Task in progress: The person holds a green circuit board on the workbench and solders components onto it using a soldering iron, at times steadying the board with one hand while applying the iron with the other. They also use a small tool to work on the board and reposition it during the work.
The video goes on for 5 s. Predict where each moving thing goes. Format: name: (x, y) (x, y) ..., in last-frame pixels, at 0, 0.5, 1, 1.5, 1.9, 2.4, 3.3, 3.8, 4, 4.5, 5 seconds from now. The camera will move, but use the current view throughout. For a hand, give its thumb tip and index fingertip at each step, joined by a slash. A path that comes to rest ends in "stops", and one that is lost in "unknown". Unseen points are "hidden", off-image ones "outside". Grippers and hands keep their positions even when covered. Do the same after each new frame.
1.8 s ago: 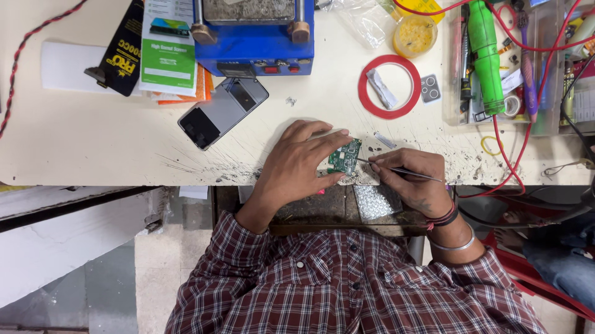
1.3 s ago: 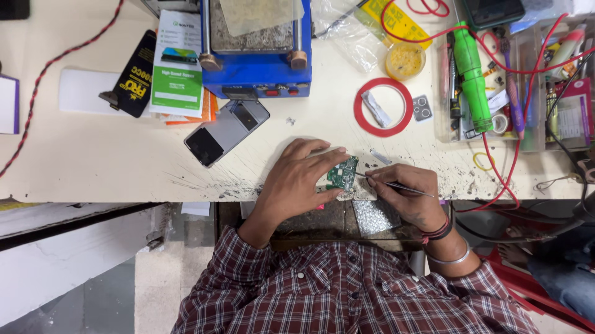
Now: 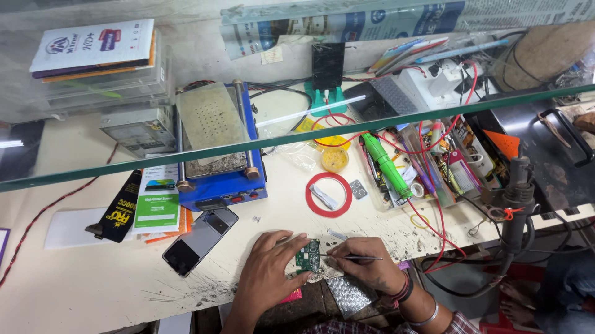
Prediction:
metal tweezers: (353, 257) (352, 255) (356, 253) (355, 250) (356, 249) stops
right hand: (338, 261)/(337, 258) (338, 260)/(340, 258) (339, 260)/(341, 257) (340, 256)/(341, 252) (340, 254)/(342, 251) (342, 254)/(342, 250) (342, 254)/(341, 252) (342, 251)/(341, 250) (343, 252)/(341, 251) (342, 250)/(339, 245) (342, 252)/(342, 250)

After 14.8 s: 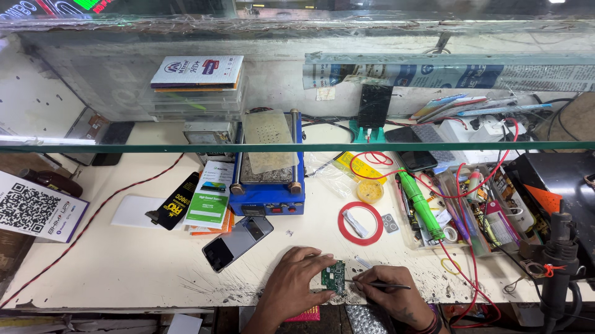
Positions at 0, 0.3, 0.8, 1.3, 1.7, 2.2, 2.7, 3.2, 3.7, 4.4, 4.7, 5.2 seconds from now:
metal tweezers: (377, 284) (377, 285) (377, 283) (376, 283) (377, 285) (378, 282) (380, 281) (380, 281) (384, 277) (390, 267) (387, 264) (389, 277)
green circuit board: (333, 277) (334, 277) (334, 277) (333, 277) (333, 277) (334, 276) (335, 275) (336, 275) (338, 275) (347, 265) (347, 264) (342, 272)
left hand: (331, 300)/(333, 261) (331, 299)/(333, 261) (331, 300)/(333, 260) (330, 299)/(333, 261) (330, 299)/(333, 261) (332, 298)/(334, 259) (333, 297)/(334, 260) (334, 297)/(335, 264) (336, 296)/(336, 263) (347, 286)/(345, 254) (347, 284)/(345, 254) (339, 291)/(340, 262)
right hand: (361, 286)/(362, 285) (361, 288)/(361, 286) (359, 285)/(362, 284) (360, 284)/(361, 283) (359, 288)/(360, 287) (361, 284)/(363, 283) (363, 284)/(363, 283) (364, 286)/(363, 283) (368, 280)/(364, 275) (369, 264)/(369, 261) (360, 253)/(363, 252) (371, 279)/(367, 274)

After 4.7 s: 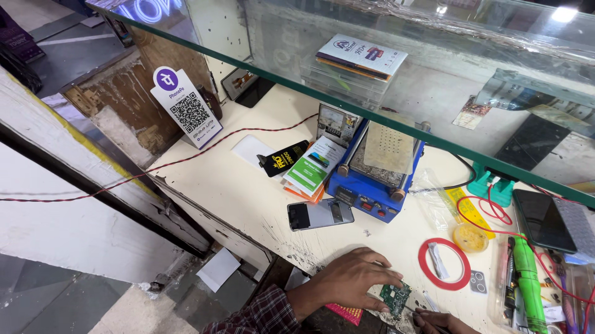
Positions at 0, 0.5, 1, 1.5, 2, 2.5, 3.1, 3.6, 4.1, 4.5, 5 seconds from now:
metal tweezers: (435, 326) outside outside outside outside outside outside (428, 329) (435, 330) outside outside
green circuit board: (394, 298) (386, 302) (377, 302) (378, 300) (378, 300) (380, 299) (379, 298) (381, 294) stops
left hand: (385, 316)/(396, 288) (374, 318)/(389, 291) (365, 320)/(380, 291) (366, 319)/(380, 290) (366, 318)/(382, 290) (368, 315)/(385, 286) (368, 314)/(384, 282) (371, 311)/(386, 279) (372, 308)/(389, 275) (370, 313)/(387, 278) (370, 309)/(386, 279)
right hand: (411, 297)/(414, 298) (410, 328)/(408, 321) (398, 333)/(400, 331) (401, 328)/(400, 325) (401, 330)/(402, 325) (404, 327)/(405, 324) (404, 327)/(406, 323) (406, 320)/(409, 315) (415, 318)/(416, 314) (427, 319)/(427, 315) (447, 317)/(451, 308)

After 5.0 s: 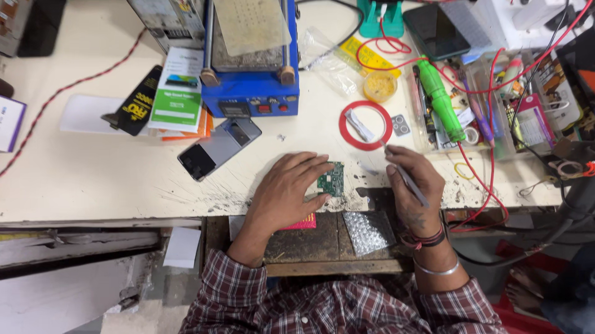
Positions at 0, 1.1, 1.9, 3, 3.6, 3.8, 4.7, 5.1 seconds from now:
metal tweezers: (406, 177) (413, 175) (421, 157) (437, 150) (412, 80) (409, 80) (404, 76) (406, 74)
green circuit board: (331, 179) (333, 179) (345, 163) (331, 180) (330, 185) stops
left hand: (328, 199)/(330, 166) (331, 202)/(331, 160) (345, 183)/(343, 145) (326, 210)/(341, 153) (326, 212)/(336, 163) stops
right hand: (390, 166)/(390, 157) (399, 171)/(403, 165) (403, 154)/(405, 151) (410, 145)/(415, 138) (393, 78)/(397, 75) (391, 79)/(396, 76) (386, 76)/(391, 71) (384, 72)/(390, 69)

